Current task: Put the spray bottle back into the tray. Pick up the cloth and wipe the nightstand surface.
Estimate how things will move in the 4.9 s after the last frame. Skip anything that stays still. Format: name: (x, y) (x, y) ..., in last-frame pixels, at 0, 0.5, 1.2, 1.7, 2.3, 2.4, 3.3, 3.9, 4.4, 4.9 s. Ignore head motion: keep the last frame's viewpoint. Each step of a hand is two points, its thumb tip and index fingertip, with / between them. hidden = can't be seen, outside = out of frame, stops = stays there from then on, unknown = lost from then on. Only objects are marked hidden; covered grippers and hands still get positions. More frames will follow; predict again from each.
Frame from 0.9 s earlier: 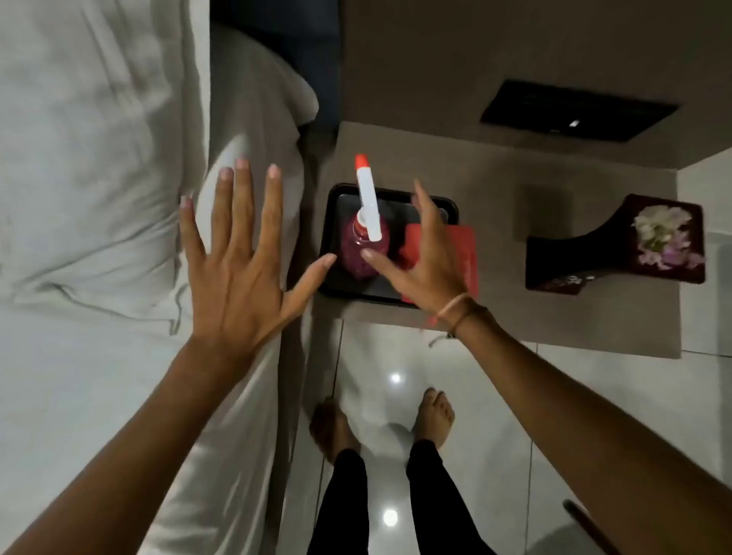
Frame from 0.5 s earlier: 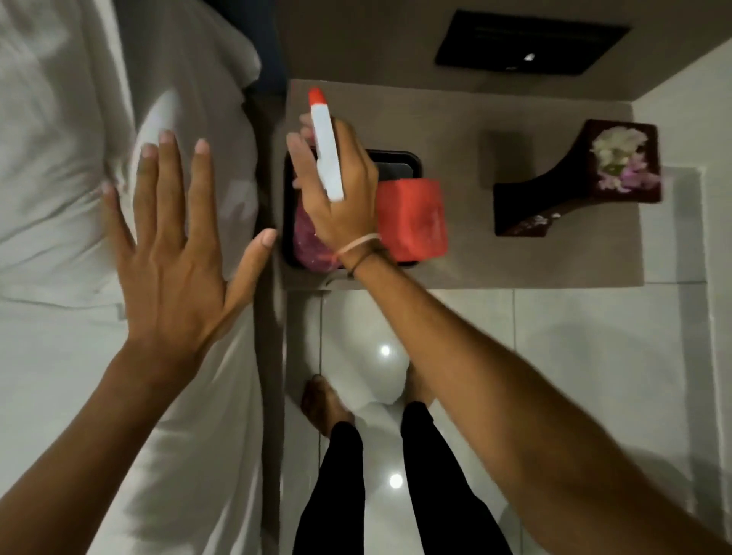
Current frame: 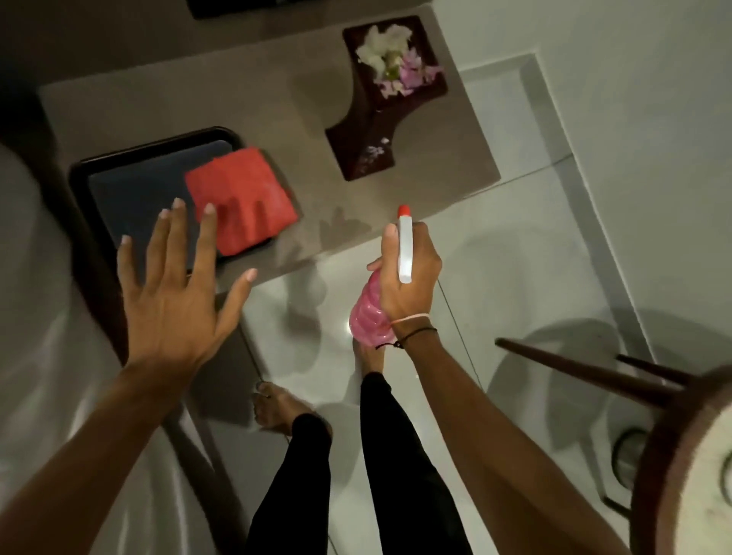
pink spray bottle with white trigger head: (383, 292) (344, 298) (59, 198) (91, 183) stops
red cloth: (241, 200) (241, 200) (241, 200) (220, 194) (242, 191) (251, 191) (421, 232) (397, 130) (395, 190) (376, 140)
left hand: (243, 266)/(198, 206) (170, 286)/(109, 223) (26, 301)/outside (155, 291)/(116, 250) (231, 245)/(207, 203) (235, 247)/(215, 199) (439, 99)/(439, 30) (418, 55)/outside (412, 56)/outside (414, 51)/outside
right hand: (393, 220)/(391, 239) (336, 226)/(342, 237) outside/(8, 122) (193, 208)/(210, 152) (237, 191)/(250, 176) (250, 195)/(256, 179) (435, 222)/(432, 213) (381, 163)/(409, 122) (404, 188)/(416, 171) (350, 163)/(393, 118)

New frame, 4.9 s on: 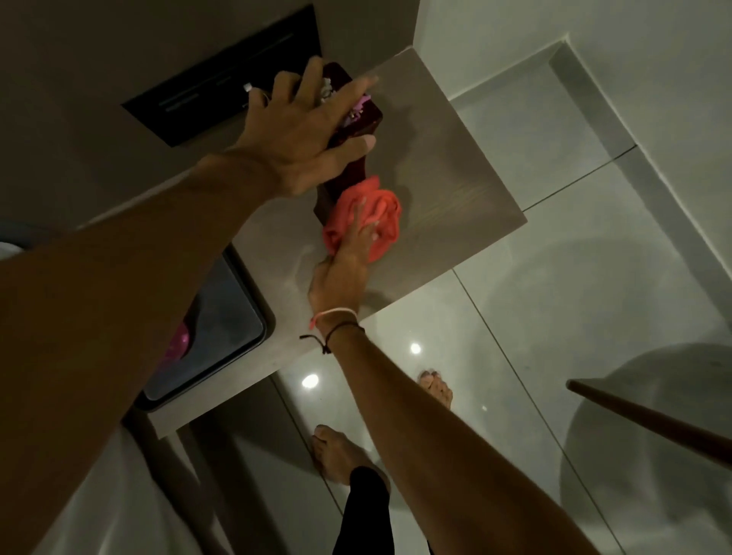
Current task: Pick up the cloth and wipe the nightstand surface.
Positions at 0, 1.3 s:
red cloth: (364, 219) (175, 315)
left hand: (369, 142)/(369, 75) (201, 310)/(197, 301)
right hand: (334, 255)/(371, 201) (240, 278)/(237, 262)

